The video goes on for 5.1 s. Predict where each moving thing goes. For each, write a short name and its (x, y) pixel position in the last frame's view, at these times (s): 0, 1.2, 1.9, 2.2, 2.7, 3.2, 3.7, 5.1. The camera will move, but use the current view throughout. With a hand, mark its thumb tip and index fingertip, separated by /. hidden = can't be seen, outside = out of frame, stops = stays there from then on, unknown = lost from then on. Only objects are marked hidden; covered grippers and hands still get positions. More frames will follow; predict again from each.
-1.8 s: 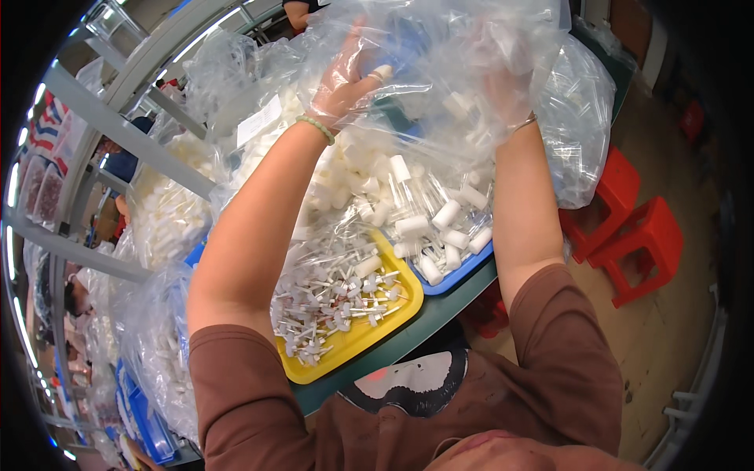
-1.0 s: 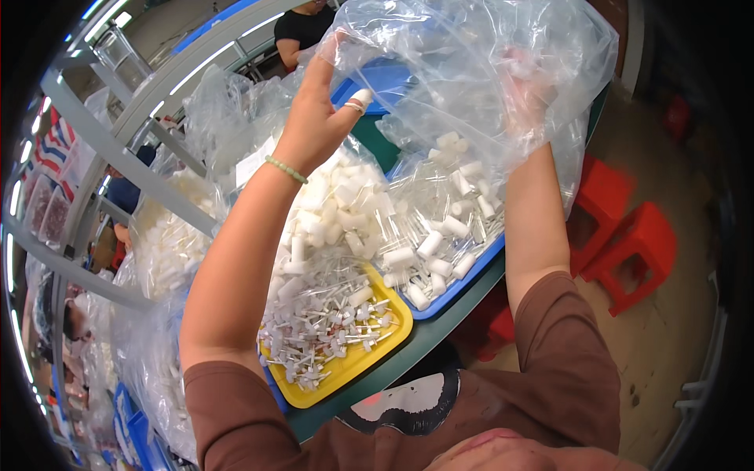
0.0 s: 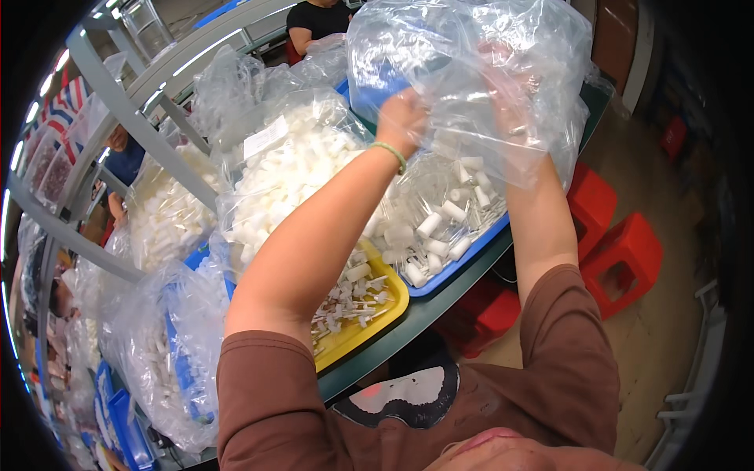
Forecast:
large clear plastic bag: (477, 77) (603, 256) (573, 300) (528, 370) (512, 353) (495, 366) (480, 367) hidden
left hand: (434, 112)/(417, 93) (483, 180)/(495, 181) (514, 251)/(527, 243) (474, 374)/(479, 373) (466, 334)/(474, 331) (456, 361)/(470, 348) (431, 371)/(444, 357) (311, 351)/(303, 337)
right hand: (538, 50)/(508, 28) (690, 304)/(687, 273) (613, 354)/(611, 354) (540, 376)/(524, 385) (562, 337)/(568, 324) (503, 399)/(503, 387) (472, 394)/(476, 380) (391, 310)/(380, 299)

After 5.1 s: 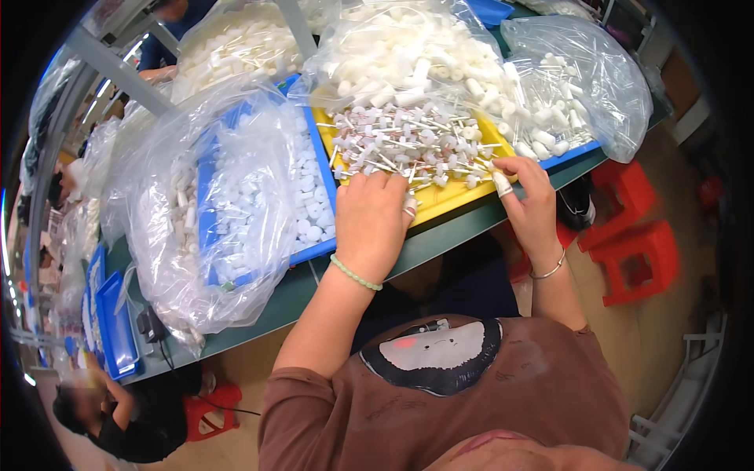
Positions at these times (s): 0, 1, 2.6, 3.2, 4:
small pump head with thin white stem: hidden (407, 232) (402, 300) (401, 299) hidden
white cylindrical plastic sleeve: hidden (457, 228) (430, 287) (432, 294) (423, 286)
left hand: (404, 209)/(402, 189) (394, 240)/(399, 219) (408, 309)/(407, 286) (400, 311)/(406, 286) (407, 294)/(417, 253)
right hand: (505, 182)/(502, 167) (455, 240)/(445, 218) (431, 281)/(420, 288) (438, 284)/(429, 283) (429, 295)/(420, 278)

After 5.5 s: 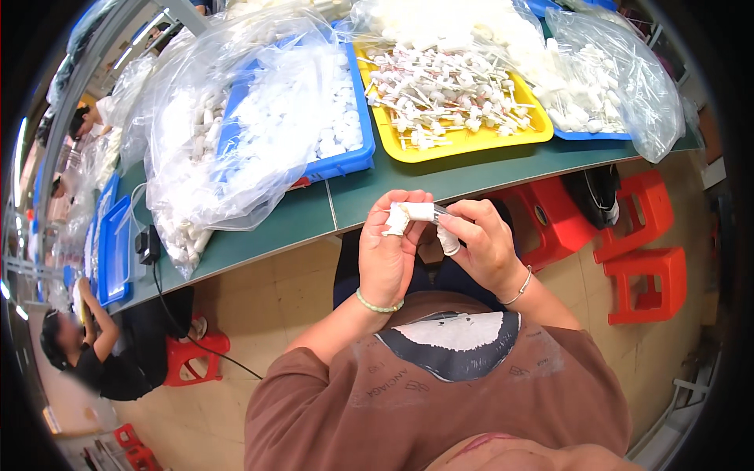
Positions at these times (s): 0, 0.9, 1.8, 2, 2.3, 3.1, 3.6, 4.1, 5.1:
small pump head with thin white stem: hidden hidden hidden hidden hidden (407, 211) (409, 231) (407, 223) (407, 220)
white cylindrical plastic sleeve: (417, 212) (442, 242) (445, 233) (446, 231) (447, 228) (418, 228) (412, 245) (410, 232) (415, 236)
left hand: (398, 214)/(401, 193) (414, 233)/(453, 214) (428, 224)/(451, 209) (439, 251)/(451, 217) (446, 254)/(452, 219) (402, 218)/(413, 197) (393, 217)/(414, 230) (386, 213)/(409, 208) (388, 218)/(405, 209)
right hand: (447, 231)/(446, 215) (425, 252)/(430, 230) (444, 220)/(433, 246) (447, 218)/(433, 245) (451, 210)/(440, 249) (428, 263)/(421, 228) (416, 274)/(406, 261) (420, 261)/(404, 236) (425, 255)/(414, 234)

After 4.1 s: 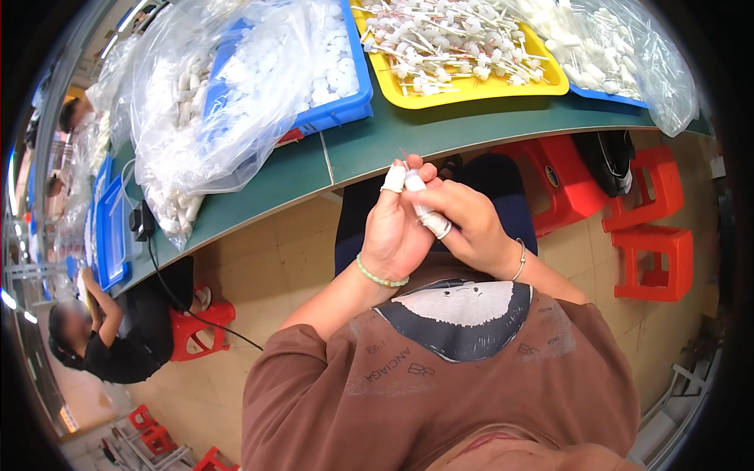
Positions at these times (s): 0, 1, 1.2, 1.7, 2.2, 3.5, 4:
white cylindrical plastic sleeve: (416, 186) (421, 190) (422, 186) (417, 200) (229, 109) hidden hidden
left hand: (388, 166)/(414, 160) (391, 170)/(410, 160) (388, 170)/(408, 158) (393, 169)/(412, 180) (253, 108)/(218, 68) (369, 47)/(379, 39) (417, 83)/(448, 59)
right hand: (427, 218)/(409, 189) (433, 212)/(420, 188) (434, 210)/(424, 190) (432, 225)/(410, 215) (426, 205)/(431, 171) (574, 56)/(557, 39) (519, 81)/(507, 50)

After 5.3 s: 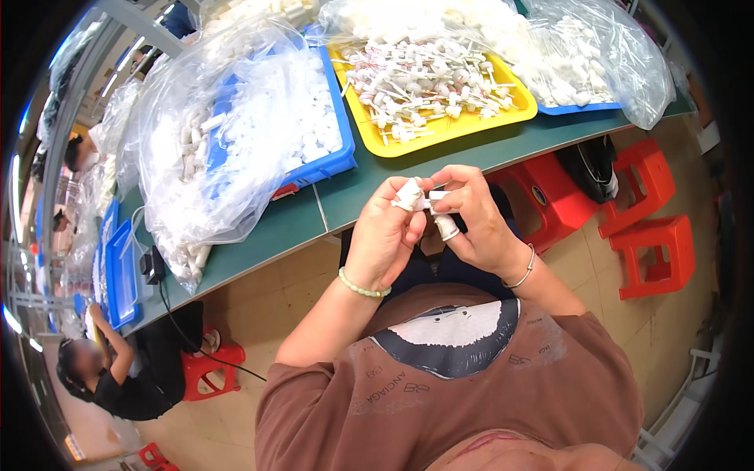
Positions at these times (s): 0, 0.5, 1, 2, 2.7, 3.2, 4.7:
small pump head with thin white stem: (422, 203) (439, 209) (400, 192) (388, 188) (404, 197) hidden (433, 197)
white cylindrical plastic sleeve: (442, 201) (455, 201) (424, 191) (414, 184) (426, 197) hidden (435, 207)
left hand: (410, 185)/(417, 180) (434, 213)/(440, 182) (405, 196)/(409, 172) (399, 194)/(395, 166) (418, 202)/(419, 170) (434, 225)/(464, 199) (440, 219)/(438, 182)
right hand: (441, 218)/(441, 203) (454, 209)/(455, 188) (555, 109)/(561, 79) (460, 204)/(464, 182) (452, 211)/(448, 188) (448, 221)/(439, 211) (472, 188)/(421, 214)

